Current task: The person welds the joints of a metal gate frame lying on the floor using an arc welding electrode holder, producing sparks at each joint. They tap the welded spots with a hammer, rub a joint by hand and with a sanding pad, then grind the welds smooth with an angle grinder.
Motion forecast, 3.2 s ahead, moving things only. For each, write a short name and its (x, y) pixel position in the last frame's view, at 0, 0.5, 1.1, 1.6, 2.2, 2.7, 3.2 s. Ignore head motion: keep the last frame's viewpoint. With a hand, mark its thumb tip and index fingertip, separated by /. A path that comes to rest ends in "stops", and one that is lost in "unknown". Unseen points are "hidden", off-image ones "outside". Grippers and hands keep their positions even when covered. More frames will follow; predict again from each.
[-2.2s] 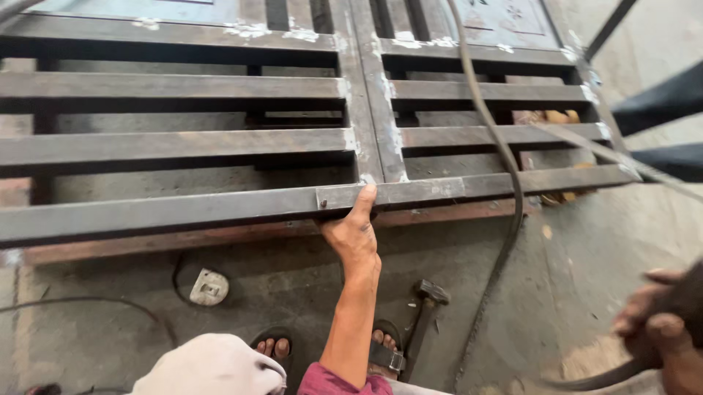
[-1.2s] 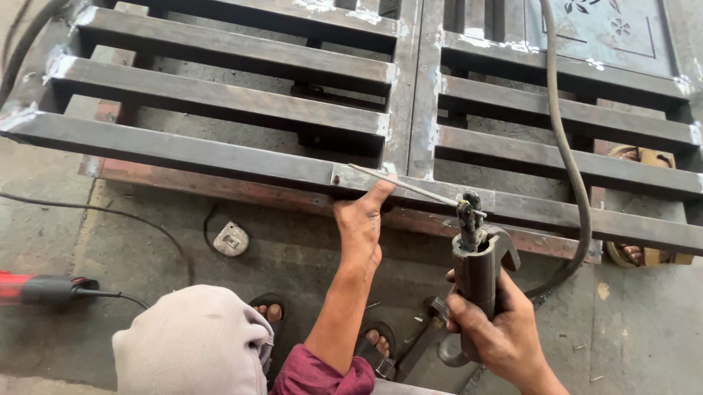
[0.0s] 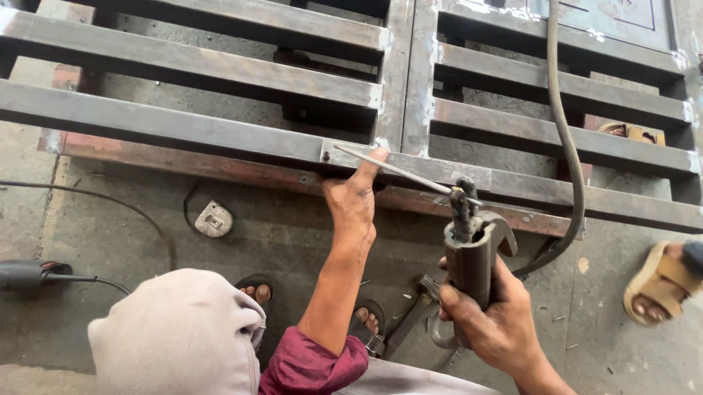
black welding electrode holder: (470, 266) (487, 263) (482, 223) (489, 217) (507, 222) (589, 347) (543, 295)
left hand: (381, 152)/(367, 146) (386, 152)/(370, 142) (384, 153)/(367, 141) (382, 151)/(369, 145) (369, 154)/(364, 154) (353, 184)/(350, 177) (359, 183)/(354, 175)
right hand: (445, 291)/(448, 263) (455, 289)/(467, 264) (458, 245)/(487, 228) (466, 236)/(488, 229) (483, 242)/(498, 225) (602, 334)/(584, 331) (536, 284)/(547, 307)

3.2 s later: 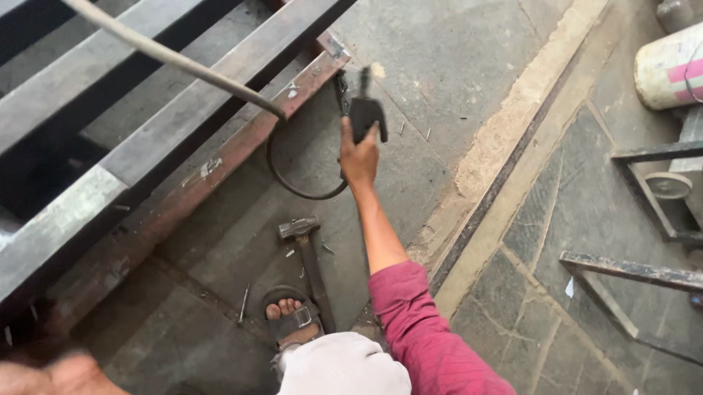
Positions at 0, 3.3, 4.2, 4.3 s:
black welding electrode holder: (364, 116) (386, 133) stops
right hand: (344, 121)/(374, 122) (341, 130)/(351, 121) (337, 118)/(354, 110) (370, 121)/(392, 129)

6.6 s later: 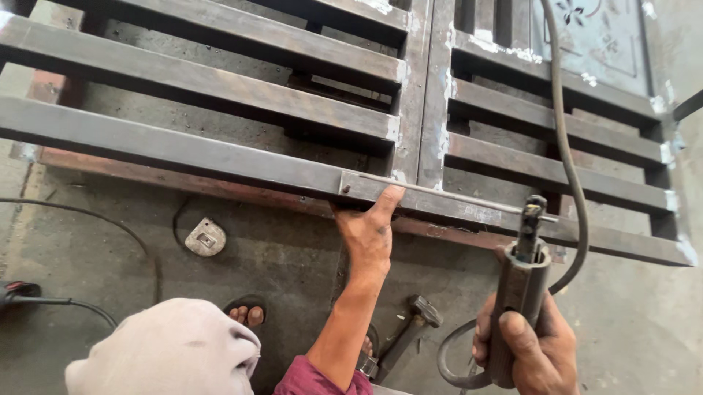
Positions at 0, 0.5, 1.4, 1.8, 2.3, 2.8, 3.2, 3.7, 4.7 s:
black welding electrode holder: (520, 291) (481, 292) (462, 279) (497, 298) (545, 338) (470, 273) (466, 270) (466, 269) (496, 289)
left hand: (398, 187)/(371, 174) (384, 188)/(367, 178) (375, 190)/(352, 175) (375, 191)/(353, 176) (366, 187)/(347, 182) (374, 186)/(359, 177) (375, 187)/(356, 174) (368, 188)/(359, 180) (371, 185)/(353, 173)
right hand: (515, 314)/(505, 262) (476, 316)/(466, 270) (460, 306)/(444, 260) (484, 310)/(484, 262) (528, 337)/(535, 303) (445, 283)/(466, 266) (440, 277)/(460, 266) (441, 280)/(466, 259) (474, 299)/(488, 262)

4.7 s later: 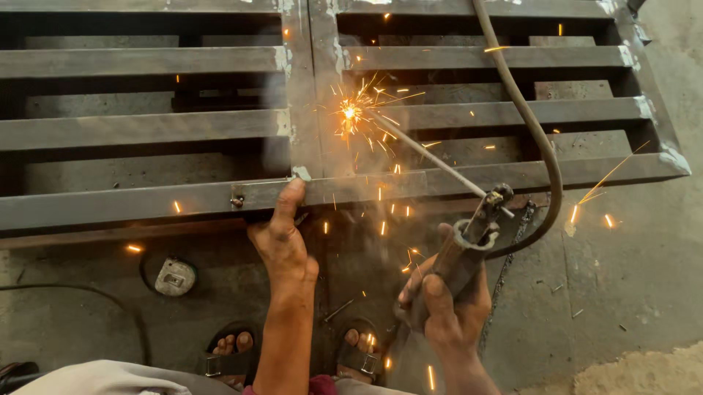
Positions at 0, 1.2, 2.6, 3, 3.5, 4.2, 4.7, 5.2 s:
black welding electrode holder: (458, 261) (417, 300) (421, 287) (421, 282) (432, 275) (443, 264) (467, 243) (459, 246)
left hand: (296, 185)/(283, 176) (325, 220)/(307, 208) (347, 198)/(320, 187) (355, 183)/(326, 174) (369, 170)/(337, 161) (397, 158)/(360, 150) (422, 140)/(381, 131) (430, 144)/(390, 133)
right hand: (432, 279)/(448, 232) (407, 330)/(402, 288) (410, 314)/(412, 255) (408, 305)/(413, 259) (412, 292)/(422, 249) (428, 283)/(439, 229) (444, 262)/(463, 208) (446, 264)/(461, 214)

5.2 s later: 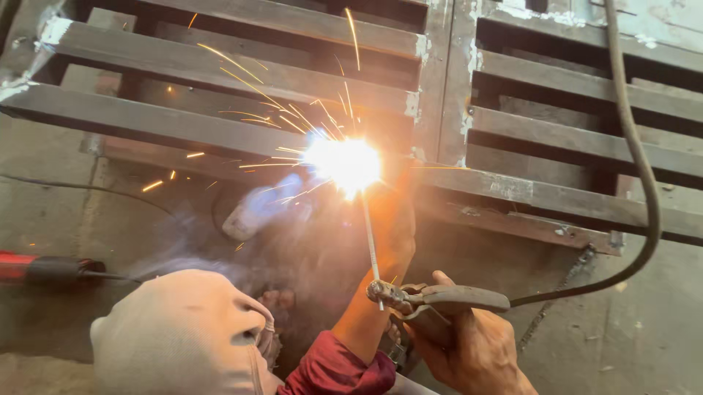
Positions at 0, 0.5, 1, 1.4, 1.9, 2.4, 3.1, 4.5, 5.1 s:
black welding electrode holder: (431, 313) (538, 326) (613, 300) (601, 287) (593, 280) (557, 271) (540, 263) (593, 351) (607, 362)
left hand: (431, 183)/(391, 158) (476, 187)/(428, 165) (539, 185)/(487, 167) (554, 188)/(517, 183) (556, 185)/(522, 183) (555, 185)/(522, 182) (534, 173)/(506, 170) (433, 168)/(415, 157) (415, 156)/(417, 158)
right hand: (411, 327)/(441, 276) (500, 341)/(550, 286) (601, 350)/(680, 291) (592, 332)/(678, 266) (591, 331)/(672, 264) (565, 325)/(629, 254) (570, 327)/(557, 234) (565, 333)/(621, 349) (479, 214)/(474, 196)

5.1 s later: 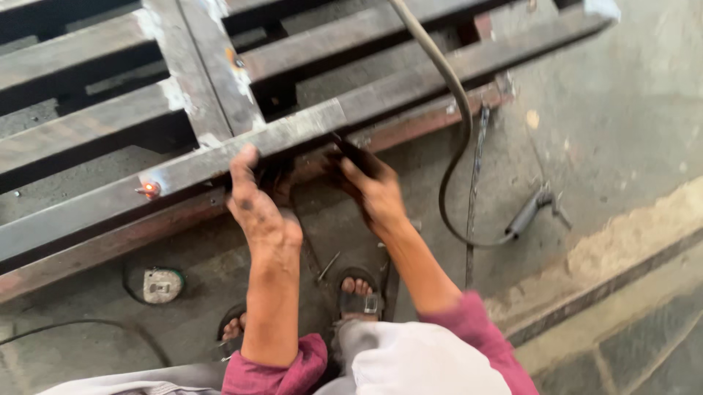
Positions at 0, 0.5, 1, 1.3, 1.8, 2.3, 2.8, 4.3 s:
left hand: (247, 153)/(259, 149) (228, 154)/(240, 143) (274, 155)/(271, 102) (269, 131)/(269, 99) (276, 131)/(274, 100) (279, 131)/(281, 95) (288, 124)/(285, 97) (310, 115)/(302, 87)
right hand: (350, 162)/(345, 144) (320, 137)/(310, 119) (322, 129)/(311, 114) (326, 140)/(324, 129) (307, 144)/(314, 134) (327, 152)/(331, 141) (329, 135)/(329, 128) (349, 123)/(343, 118)

